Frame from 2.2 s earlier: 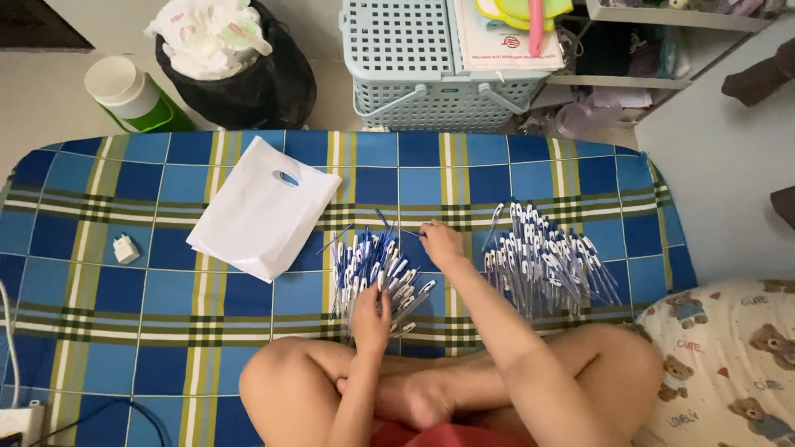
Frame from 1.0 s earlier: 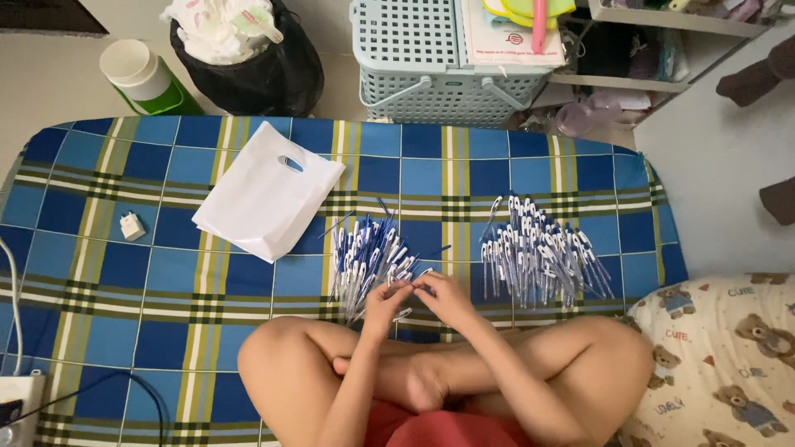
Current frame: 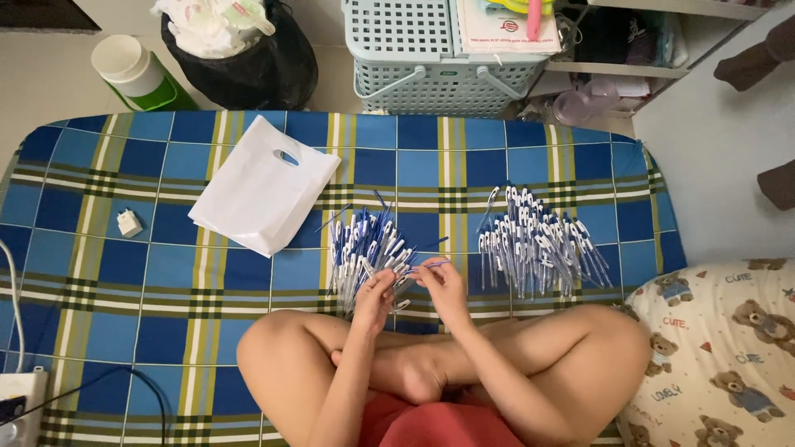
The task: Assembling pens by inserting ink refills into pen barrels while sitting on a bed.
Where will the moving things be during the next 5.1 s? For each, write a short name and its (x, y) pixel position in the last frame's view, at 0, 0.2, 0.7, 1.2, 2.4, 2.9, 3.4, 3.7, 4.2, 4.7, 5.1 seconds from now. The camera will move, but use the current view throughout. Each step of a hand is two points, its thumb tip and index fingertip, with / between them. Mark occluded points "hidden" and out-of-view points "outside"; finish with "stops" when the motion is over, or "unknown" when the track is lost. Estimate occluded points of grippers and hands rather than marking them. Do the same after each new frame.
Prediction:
clear pen with white clip: (396, 281) (397, 278) (403, 274) (404, 274) (404, 274) (402, 274) (403, 276) (405, 278) (410, 283) stops
blue ink refill: (434, 243) (434, 243) hidden hidden hidden (429, 253) (426, 261) (428, 264) (421, 268) (423, 274) hidden
left hand: (394, 272)/(393, 268) (402, 277)/(401, 272) (402, 274)/(410, 268) (404, 276)/(411, 267) (404, 274)/(413, 267) (403, 275)/(410, 267) (404, 277)/(412, 270) (405, 278)/(413, 268) (414, 288)/(418, 273) (417, 288)/(419, 283) (420, 290)/(422, 284)
right hand: (419, 267)/(421, 266) (410, 272)/(414, 270) (431, 249)/(432, 242) (432, 249)/(432, 243) (432, 239)/(428, 231) (432, 250)/(434, 243) (421, 267)/(417, 262) (423, 266)/(417, 262) (423, 254)/(435, 277) (423, 268)/(432, 277) (414, 272)/(432, 290)

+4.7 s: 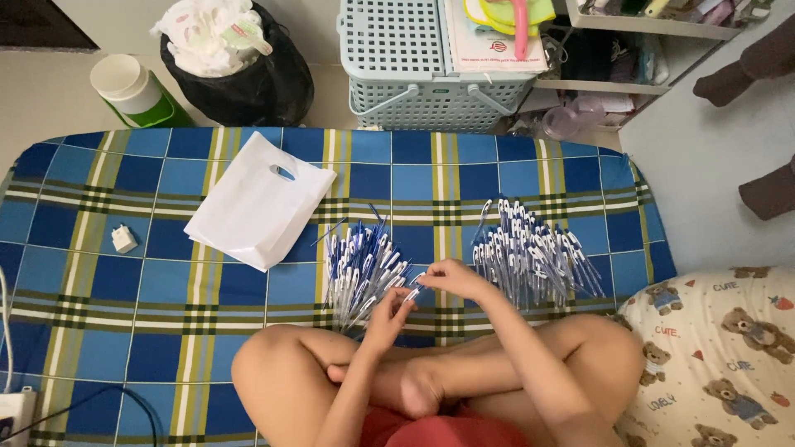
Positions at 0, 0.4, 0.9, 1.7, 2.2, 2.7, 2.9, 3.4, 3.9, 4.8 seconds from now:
clear pen with white clip: (407, 298) (408, 299) (410, 298) (495, 244) hidden hidden hidden hidden hidden hidden
clear pen with white clip: hidden hidden hidden hidden (397, 287) (393, 288) (385, 290) (390, 291) (383, 292) (378, 298)
blue ink refill: hidden hidden hidden hidden hidden hidden hidden (391, 226) (400, 244) (409, 295)
left hand: (412, 300)/(415, 295) (416, 302)/(417, 296) (416, 303)/(416, 295) (405, 298)/(408, 288) (395, 293)/(398, 281) (400, 293)/(401, 289) (394, 289)/(390, 281) (398, 294)/(399, 287) (390, 296)/(395, 286) (400, 293)/(396, 285)
right hand: (418, 280)/(427, 289) (409, 283)/(428, 302) (402, 292)/(421, 304) (481, 241)/(491, 231) (429, 275)/(426, 271) (389, 270)/(386, 264) (389, 237)/(384, 236) (411, 233)/(402, 232) (399, 248)/(400, 243) (407, 303)/(407, 292)

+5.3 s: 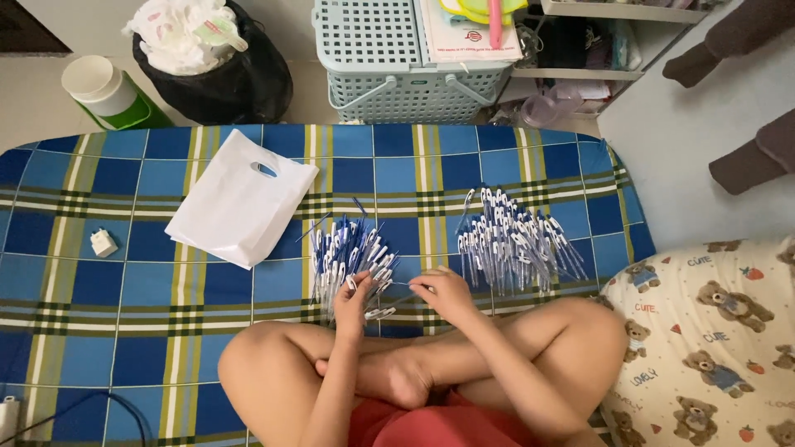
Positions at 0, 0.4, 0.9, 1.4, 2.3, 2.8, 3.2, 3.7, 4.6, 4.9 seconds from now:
clear pen with white clip: (352, 286) (352, 286) (366, 285) (385, 288) (385, 285) (392, 290) (390, 288) (393, 294) stops
blue ink refill: hidden hidden hidden hidden hidden (379, 244) (397, 254) (411, 279) (408, 285) hidden
left hand: (371, 277)/(369, 269) (371, 276)/(369, 267) (385, 278)/(379, 266) (392, 285)/(393, 266) (398, 291)/(397, 284) (397, 287)/(398, 284) (396, 286)/(398, 284) (399, 290)/(398, 284) (403, 290)/(403, 286) (404, 291)/(404, 288)
right hand: (410, 284)/(410, 283) (412, 282)/(411, 282) (405, 278)/(402, 280) (415, 272)/(414, 270) (384, 278)/(377, 261) (388, 251)/(378, 248) (397, 255)/(397, 256) (413, 280)/(410, 276) (409, 277)/(417, 292) (405, 283)/(413, 294)

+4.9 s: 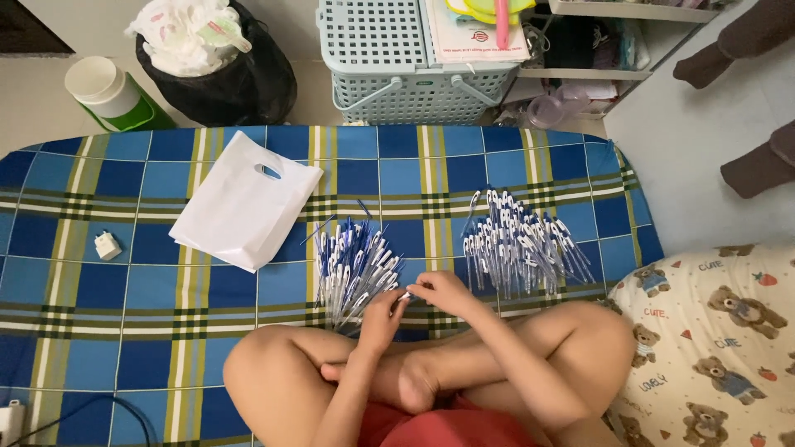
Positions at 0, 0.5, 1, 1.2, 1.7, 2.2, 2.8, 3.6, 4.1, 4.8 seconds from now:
clear pen with white clip: (402, 298) (402, 295) (407, 293) (412, 293) (497, 243) hidden hidden hidden hidden hidden
blue ink refill: hidden hidden hidden hidden hidden (399, 261) (435, 262) (439, 281) (437, 280) (438, 287)
left hand: (408, 294)/(408, 291) (405, 293)/(407, 289) (411, 290)/(415, 287) (416, 292)/(421, 285) (388, 288)/(393, 277) (385, 286)/(389, 280) (432, 284)/(434, 276) (413, 286)/(417, 281) (414, 289)/(415, 275) (429, 294)/(430, 280)
right hand: (409, 286)/(418, 297) (403, 286)/(408, 294) (406, 315)/(406, 301) (406, 307)/(405, 302) (487, 249)/(498, 250) (402, 266)/(399, 260) (452, 262)/(451, 263) (459, 274)/(457, 275) (460, 271)/(457, 273) (452, 278)/(448, 279)

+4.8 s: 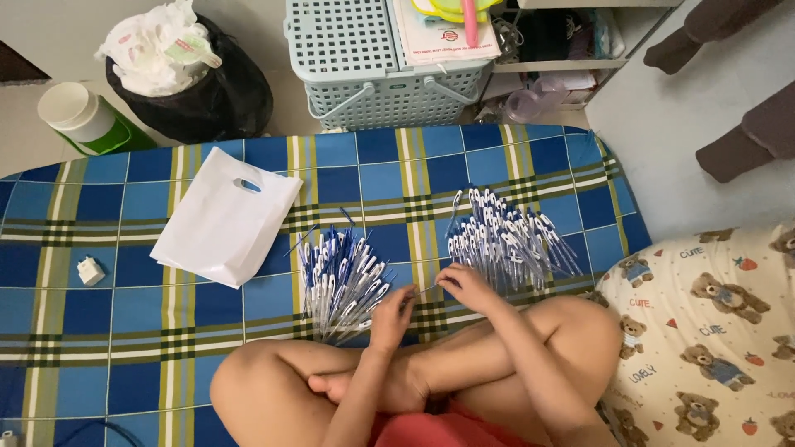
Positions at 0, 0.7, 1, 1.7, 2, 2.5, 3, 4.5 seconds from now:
clear pen with white clip: hidden (379, 293) (387, 294) (392, 294) (394, 295) (340, 302) (353, 302) (378, 294)
left hand: (416, 297)/(417, 283) (380, 296)/(377, 291) (385, 298)/(382, 290) (389, 295)/(389, 292) (394, 297)/(394, 293) (349, 288)/(347, 283) (360, 289)/(359, 284) (376, 296)/(377, 292)
right hand: (439, 280)/(436, 281) (440, 274)/(436, 275) (437, 276)/(435, 278) (438, 273)/(435, 276) (427, 278)/(424, 280) (386, 288)/(384, 290) (387, 292)/(384, 285) (385, 286)/(392, 289)

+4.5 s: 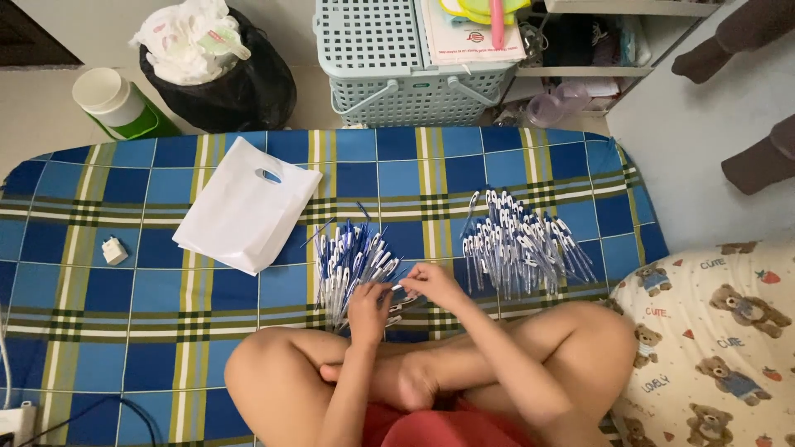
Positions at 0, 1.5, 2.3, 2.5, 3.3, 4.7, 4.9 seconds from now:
blue ink refill: hidden hidden (419, 263) (419, 262) (397, 265) hidden hidden
blue ink refill: (363, 211) (363, 211) (363, 211) (363, 211) (363, 211) (417, 263) (416, 268)
left hand: (390, 291)/(391, 287) (395, 293)/(394, 293) (388, 283)/(388, 270) (388, 284)/(388, 269) (392, 285)/(390, 273) (395, 286)/(397, 280) (397, 287)/(397, 281)
right hand: (400, 281)/(406, 285) (413, 286)/(409, 281) (437, 256)/(435, 258) (437, 254)/(436, 256) (401, 261)/(393, 264) (426, 251)/(426, 249) (426, 256)/(426, 254)

